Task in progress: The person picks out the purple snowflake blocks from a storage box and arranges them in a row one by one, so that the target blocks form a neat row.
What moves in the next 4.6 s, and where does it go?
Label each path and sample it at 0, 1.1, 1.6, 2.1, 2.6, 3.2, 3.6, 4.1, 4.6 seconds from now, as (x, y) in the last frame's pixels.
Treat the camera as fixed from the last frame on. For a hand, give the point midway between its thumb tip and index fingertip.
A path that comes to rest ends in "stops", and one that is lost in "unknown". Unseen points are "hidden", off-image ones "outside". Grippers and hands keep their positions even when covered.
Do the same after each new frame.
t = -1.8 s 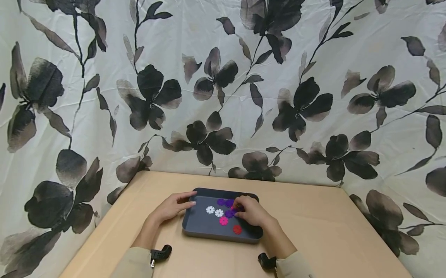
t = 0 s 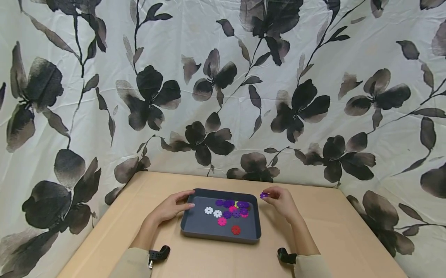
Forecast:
purple snowflake block: (264, 195) (265, 210) stops
purple snowflake block: (236, 214) (236, 214) (236, 214) (236, 214) (236, 214) (236, 213) (236, 214) (235, 212) (250, 197)
right hand: (262, 197) (264, 203) (252, 197) (236, 208) (234, 215) (234, 216) (234, 215) (232, 215) (249, 198)

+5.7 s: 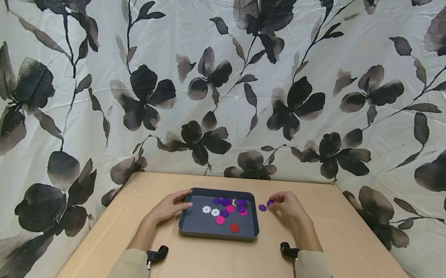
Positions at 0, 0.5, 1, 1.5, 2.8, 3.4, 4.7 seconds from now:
right hand: (269, 204) (271, 207) (271, 207) (265, 190) (237, 207) (237, 210) (237, 215)

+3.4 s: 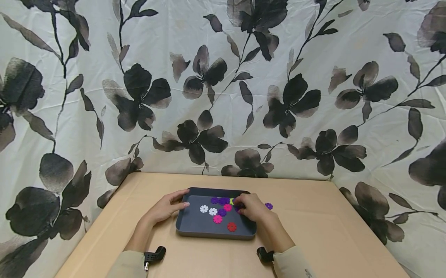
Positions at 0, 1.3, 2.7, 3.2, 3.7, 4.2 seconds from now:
purple snowflake block: (238, 207) (237, 207) (267, 193) (275, 200) (277, 204) (276, 205)
right hand: (235, 209) (234, 214) (267, 195) (274, 202) (276, 206) (275, 207)

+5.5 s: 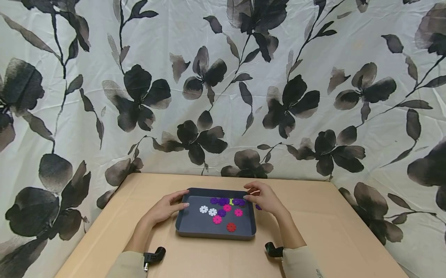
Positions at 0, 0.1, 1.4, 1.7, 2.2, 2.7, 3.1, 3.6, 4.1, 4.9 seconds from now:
purple snowflake block: (236, 202) (236, 202) (236, 202) (236, 203) (235, 205) (236, 206) (237, 202) (251, 194) (263, 190) (274, 194)
right hand: (243, 193) (238, 197) (233, 206) (233, 206) (232, 208) (232, 208) (234, 203) (248, 195) (262, 191) (274, 194)

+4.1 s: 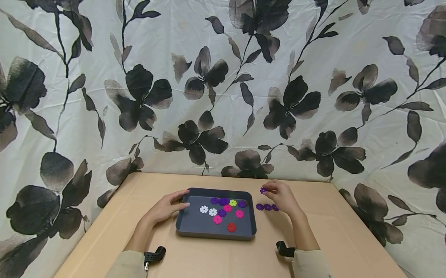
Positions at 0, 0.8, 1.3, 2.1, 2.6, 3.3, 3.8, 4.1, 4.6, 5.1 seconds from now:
purple snowflake block: (263, 190) (274, 195) (280, 199) (284, 205) stops
right hand: (262, 192) (274, 195) (280, 201) (283, 207) (284, 208) (262, 193) (243, 200) (240, 202) (238, 205) (238, 207)

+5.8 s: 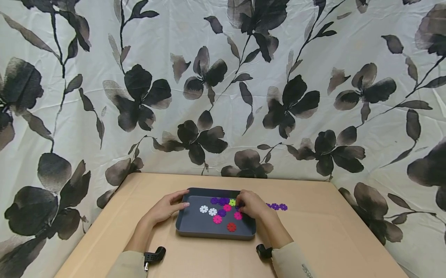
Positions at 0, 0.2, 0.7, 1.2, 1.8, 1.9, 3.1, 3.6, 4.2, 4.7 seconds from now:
purple snowflake block: (239, 205) (239, 206) (239, 205) (248, 197) (267, 188) (272, 187) (290, 202) (291, 205) (290, 207) hidden
right hand: (236, 209) (235, 210) (236, 208) (246, 199) (266, 190) (270, 189) (290, 204) (291, 207) (291, 198) (272, 186)

